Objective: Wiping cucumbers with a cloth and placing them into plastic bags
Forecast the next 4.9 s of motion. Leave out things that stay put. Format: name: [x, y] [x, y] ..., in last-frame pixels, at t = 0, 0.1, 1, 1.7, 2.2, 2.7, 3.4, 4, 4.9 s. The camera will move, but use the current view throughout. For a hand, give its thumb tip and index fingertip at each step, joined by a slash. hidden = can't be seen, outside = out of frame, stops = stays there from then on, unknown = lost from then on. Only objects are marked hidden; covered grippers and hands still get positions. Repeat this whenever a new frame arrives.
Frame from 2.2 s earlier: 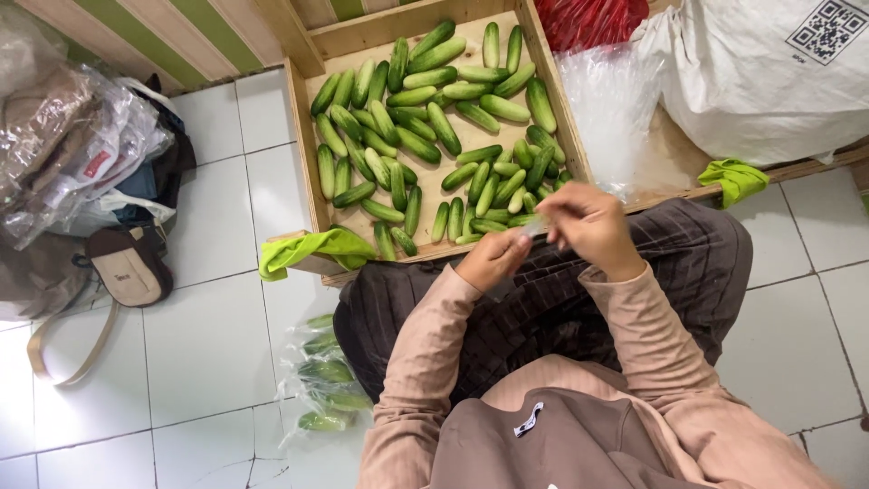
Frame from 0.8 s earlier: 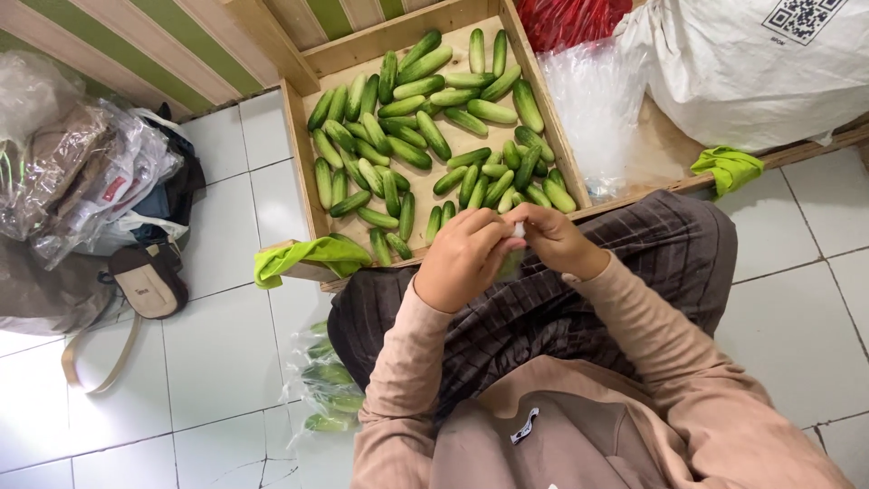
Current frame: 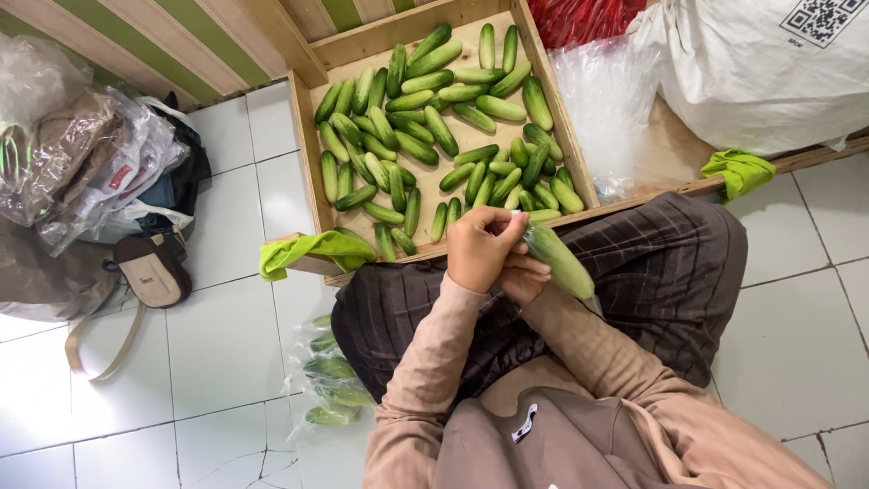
cucumber in a clear plastic bag: [559, 262] [557, 259] [477, 246] [486, 261] [481, 243] [487, 252] [481, 259] [470, 261] [466, 254]
left hand: [525, 215]/[516, 214] [519, 213]/[510, 215] [476, 227]/[467, 229] [486, 233]/[478, 237] [484, 232]/[479, 232] [482, 238]/[473, 238] [468, 237]/[467, 235] stops
right hand: [506, 245]/[502, 239] [504, 245]/[503, 237] [477, 246]/[479, 240] [491, 235]/[493, 248] [485, 228]/[489, 239] [477, 230]/[464, 221] [467, 228]/[465, 226] [463, 222]/[469, 229] [463, 233]/[461, 225]

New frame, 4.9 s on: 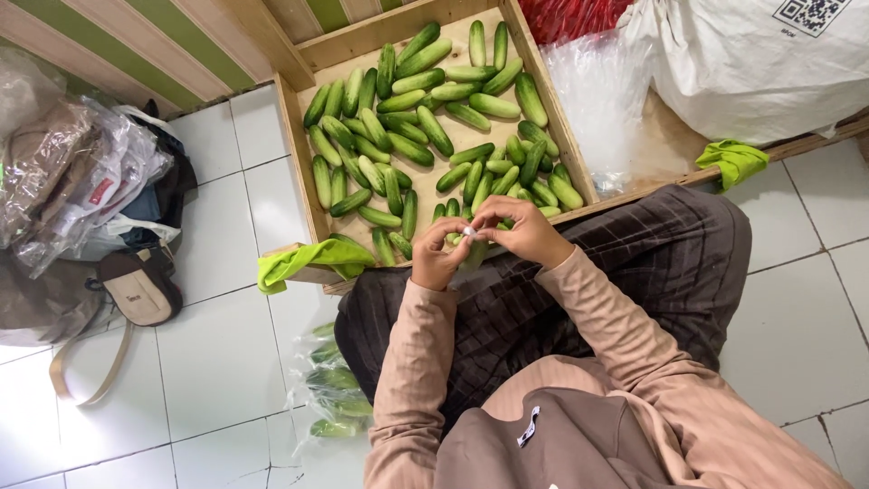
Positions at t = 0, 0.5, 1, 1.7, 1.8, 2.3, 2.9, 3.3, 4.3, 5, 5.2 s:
right hand: [470, 234]/[468, 226] [477, 236]/[476, 231] [466, 234]/[470, 234] [468, 237]/[473, 236] [468, 237]/[471, 238] [478, 235]/[473, 235] [478, 236]/[477, 241] [475, 221]/[479, 226] [466, 229]/[459, 231] [471, 224]/[476, 226] [475, 221]/[479, 227]

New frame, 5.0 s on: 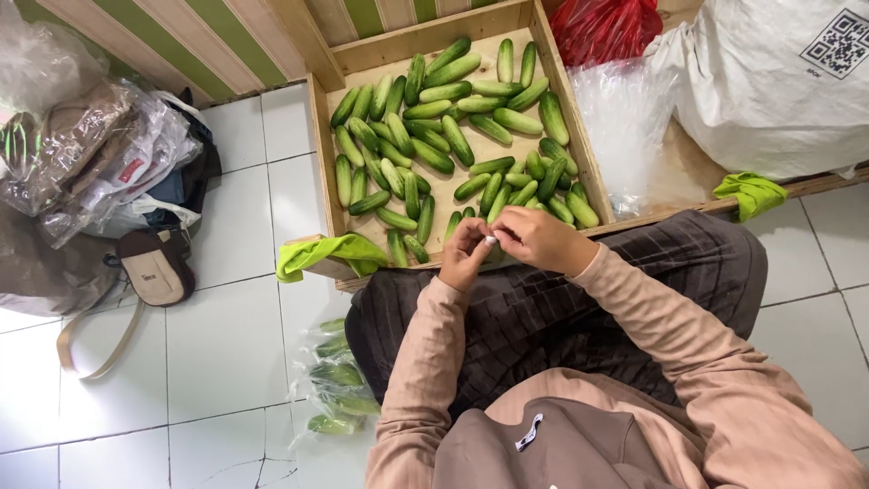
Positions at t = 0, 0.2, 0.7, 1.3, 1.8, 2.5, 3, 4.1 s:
cucumber in a clear plastic bag: [493, 255] [493, 265] [490, 260] [494, 263] [498, 263] [497, 264] [497, 263] [515, 280]
left hand: [490, 238]/[486, 234] [495, 242]/[491, 235] [488, 228]/[486, 220] [500, 233]/[497, 226] [508, 239]/[510, 231] [503, 240]/[499, 242] [502, 234]/[505, 236] [530, 247]/[535, 242]
right hand: [491, 232]/[495, 235] [496, 230]/[498, 236] [493, 219]/[496, 230] [497, 230]/[502, 240] [506, 220]/[506, 229] [499, 227]/[496, 232] [499, 225]/[496, 232] [528, 238]/[528, 248]

